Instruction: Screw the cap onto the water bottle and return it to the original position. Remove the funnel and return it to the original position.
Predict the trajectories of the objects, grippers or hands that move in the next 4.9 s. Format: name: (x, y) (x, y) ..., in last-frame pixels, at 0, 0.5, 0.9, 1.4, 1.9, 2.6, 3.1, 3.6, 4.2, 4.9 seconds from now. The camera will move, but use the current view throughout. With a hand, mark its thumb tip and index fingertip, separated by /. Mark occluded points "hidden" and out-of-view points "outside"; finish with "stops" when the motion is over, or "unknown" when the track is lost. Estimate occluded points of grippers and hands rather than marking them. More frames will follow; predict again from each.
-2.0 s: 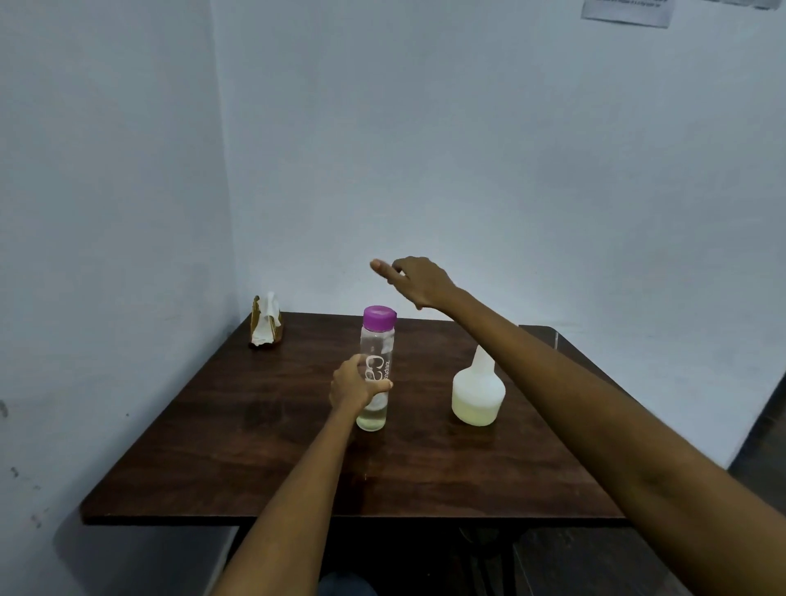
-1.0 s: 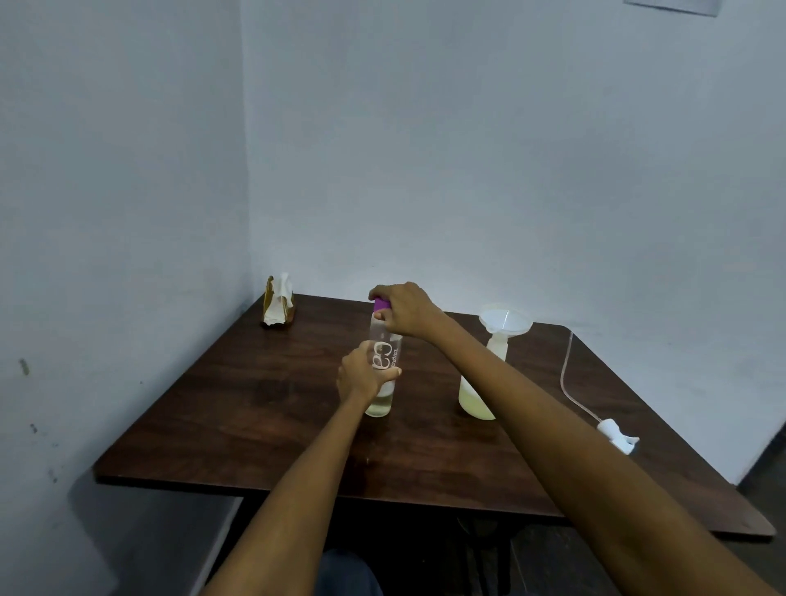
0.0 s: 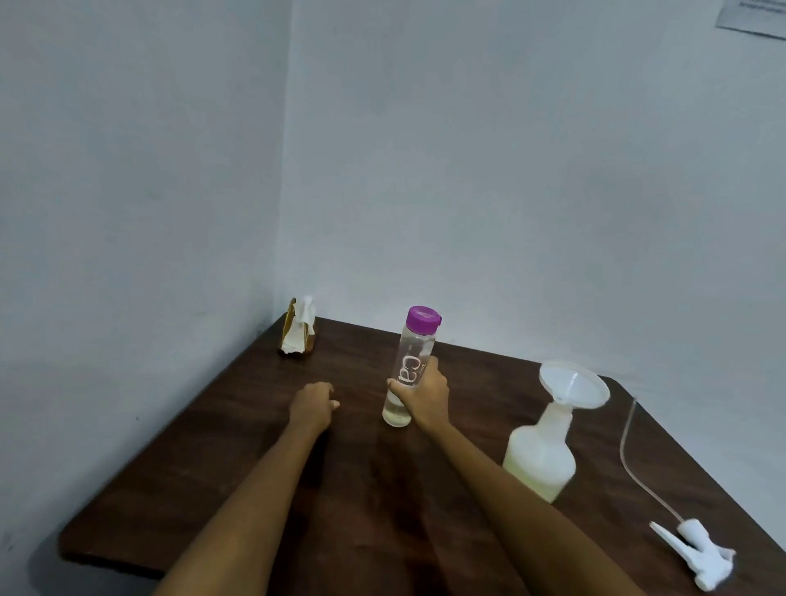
clear water bottle: (410, 369) (389, 315) stops
purple bottle cap: (424, 320) (398, 276) stops
white plastic funnel: (572, 388) (572, 388) (572, 388) (572, 388) (572, 388) (564, 383) (558, 378) (558, 372) (570, 381) (582, 368)
left hand: (339, 402)/(332, 389) (324, 369)/(312, 360) (317, 358)/(316, 351) (315, 359)/(312, 352) (308, 384)/(310, 350) (453, 446)/(448, 423) (546, 471)/(511, 424) (566, 455)/(530, 416) stops
right hand: (388, 381)/(415, 365) (373, 323)/(396, 313) (372, 321)/(397, 311) (364, 332)/(405, 318) (375, 368)/(386, 374) (551, 384)/(570, 396) (604, 380)/(606, 378) (607, 382)/(603, 387) (617, 388)/(621, 397) (633, 370)/(651, 378)

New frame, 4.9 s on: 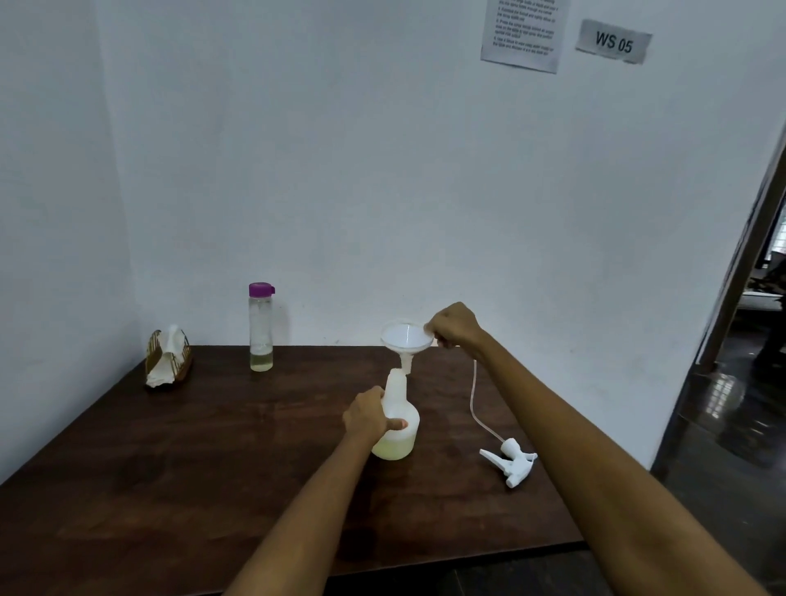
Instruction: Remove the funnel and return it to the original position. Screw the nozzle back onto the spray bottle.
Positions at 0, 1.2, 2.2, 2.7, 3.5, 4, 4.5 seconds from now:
white plastic funnel: (407, 340) (311, 345) (316, 356) stops
translucent spray bottle: (395, 424) (383, 401) (383, 401) (394, 422) (400, 423) (361, 420) (359, 419)
white spray nozzle with tube: (515, 463) hidden hidden (510, 467) (508, 428) (502, 337) (493, 324)
left hand: (406, 418)/(379, 393) (220, 392)/(221, 387) (233, 402)/(235, 392) (405, 407)/(382, 384) (408, 396)/(388, 396) (369, 390)/(348, 389) (368, 392)/(348, 391)
right hand: (438, 334)/(443, 336) (315, 359)/(310, 367) (368, 311)/(369, 314) (485, 435)/(508, 435) (503, 421)/(510, 424) (503, 345)/(505, 343) (497, 332)/(495, 328)

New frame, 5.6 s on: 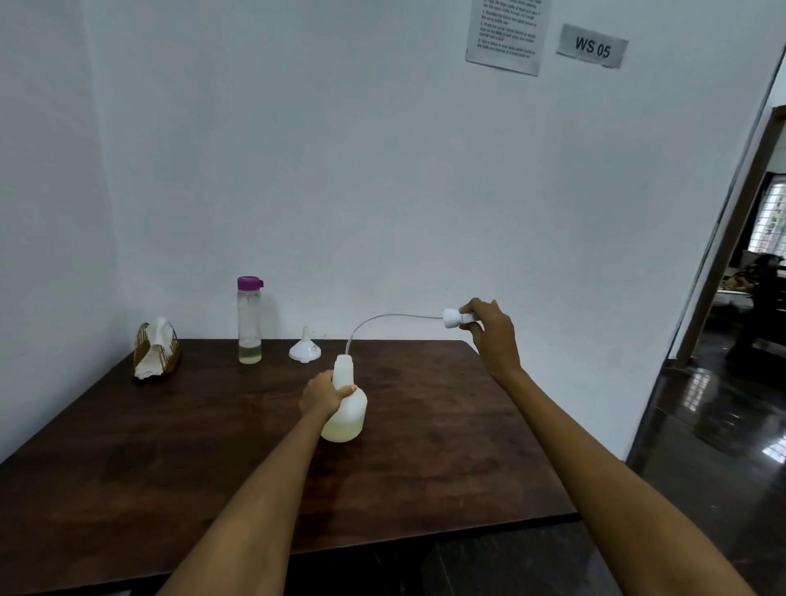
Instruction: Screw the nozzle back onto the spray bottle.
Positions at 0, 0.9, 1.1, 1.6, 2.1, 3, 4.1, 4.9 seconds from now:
white spray nozzle with tube: (463, 318) (345, 343) (350, 342) (349, 344) (338, 336) (350, 337) (348, 340) (346, 346)
left hand: (354, 383)/(333, 378) (356, 385)/(339, 381) (355, 384)/(336, 375) (354, 385)/(334, 375) (353, 384)/(333, 375) (356, 384)/(333, 374) (350, 389)/(334, 381) (361, 430)/(337, 387)
right hand: (473, 323)/(469, 322) (354, 353)/(347, 349) (349, 351)/(354, 345) (334, 328)/(319, 349) (355, 352)/(345, 345) (358, 358)/(371, 344) (331, 357)/(348, 352) (326, 358)/(350, 347)

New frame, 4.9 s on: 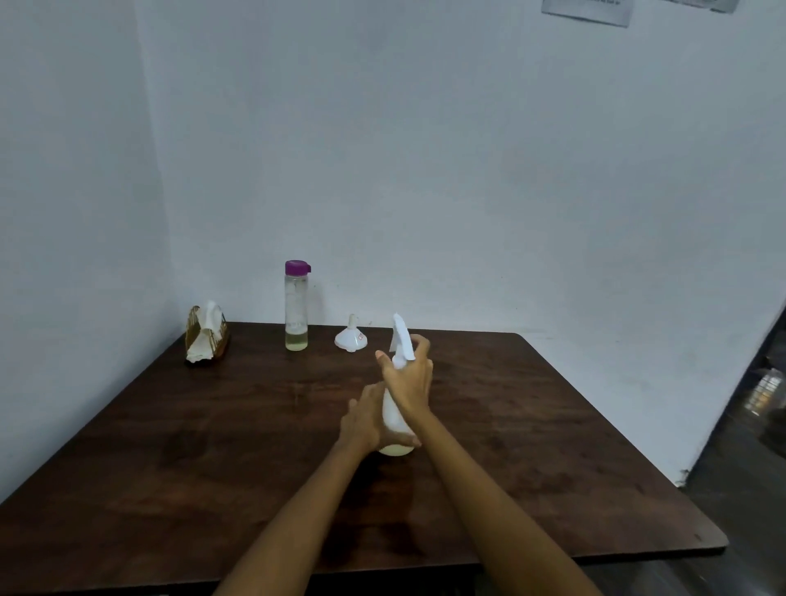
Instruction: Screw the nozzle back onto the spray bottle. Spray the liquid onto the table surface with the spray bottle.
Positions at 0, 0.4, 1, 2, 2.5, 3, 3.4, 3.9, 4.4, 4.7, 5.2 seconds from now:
translucent spray bottle: (397, 417) (421, 448) (401, 488) (536, 502) (532, 494) (451, 405) (431, 350) (429, 318) (421, 320) stops
white spray nozzle with tube: (402, 340) (380, 350) (322, 415) (451, 419) (469, 393) (461, 334) (446, 298) (435, 280) (425, 283) stops
left hand: (417, 434)/(389, 384) (267, 454)/(240, 437) (208, 543)/(159, 499) (222, 514)/(203, 498) (246, 527)/(207, 487) (319, 411)/(300, 386) (436, 373)/(413, 333) (431, 340)/(415, 321) (419, 345)/(402, 308) (403, 353)/(395, 334) (276, 391)/(267, 372)
right hand: (381, 354)/(405, 341) (369, 364)/(355, 360) (295, 393)/(307, 423) (420, 409)/(425, 425) (464, 405)/(461, 414) (427, 350)/(462, 338) (418, 303)/(454, 307) (418, 332)/(435, 313) (412, 333)/(430, 319) (409, 338)/(421, 330) (376, 363)/(380, 357)

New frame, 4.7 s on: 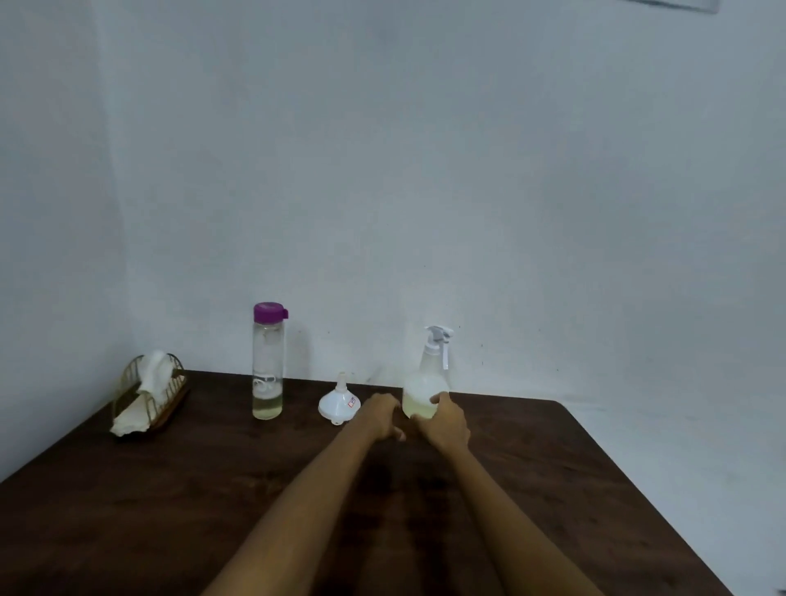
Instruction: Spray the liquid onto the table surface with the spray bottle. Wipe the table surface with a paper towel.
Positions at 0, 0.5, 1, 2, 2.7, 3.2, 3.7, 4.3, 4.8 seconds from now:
white paper towel: (155, 374) (155, 374) (155, 374) (155, 374) (152, 374) (149, 353) (324, 451) outside outside
left hand: (403, 439)/(395, 407) (196, 512)/(195, 473) (172, 485)/(141, 472) (228, 455)/(162, 464) (57, 489)/(66, 466) (63, 483)/(73, 460) outside/(5, 552) outside outside
right hand: (413, 414)/(431, 402) (358, 464)/(366, 453) (402, 421)/(437, 403) (393, 398)/(426, 385) (121, 404)/(142, 380) (138, 343)/(140, 351) (313, 452)/(323, 452) outside outside

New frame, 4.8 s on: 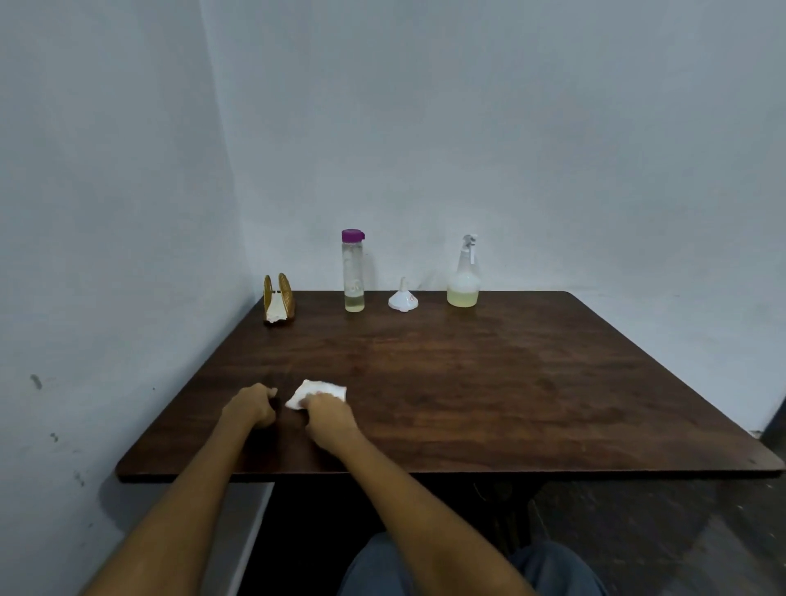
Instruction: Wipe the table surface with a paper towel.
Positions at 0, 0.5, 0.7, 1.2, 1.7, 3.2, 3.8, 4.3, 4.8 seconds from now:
white paper towel: (317, 393) (543, 389) (474, 389) (309, 416) (495, 403) (479, 337) (333, 359) (427, 383) (364, 414)
left hand: (263, 413)/(270, 384) (269, 413)/(268, 385) (268, 411)/(266, 377) (270, 392)/(240, 378) (275, 397)/(246, 390) (275, 351)/(254, 347) (258, 360)/(237, 354) (235, 385)/(221, 381) (242, 408)/(229, 403)
right hand: (314, 414)/(304, 404) (527, 396)/(516, 388) (456, 381)/(460, 381) (325, 441)/(300, 424) (474, 408)/(464, 395) (467, 337)/(469, 336) (342, 382)/(321, 367) (415, 388)/(413, 376) (366, 439)/(343, 418)

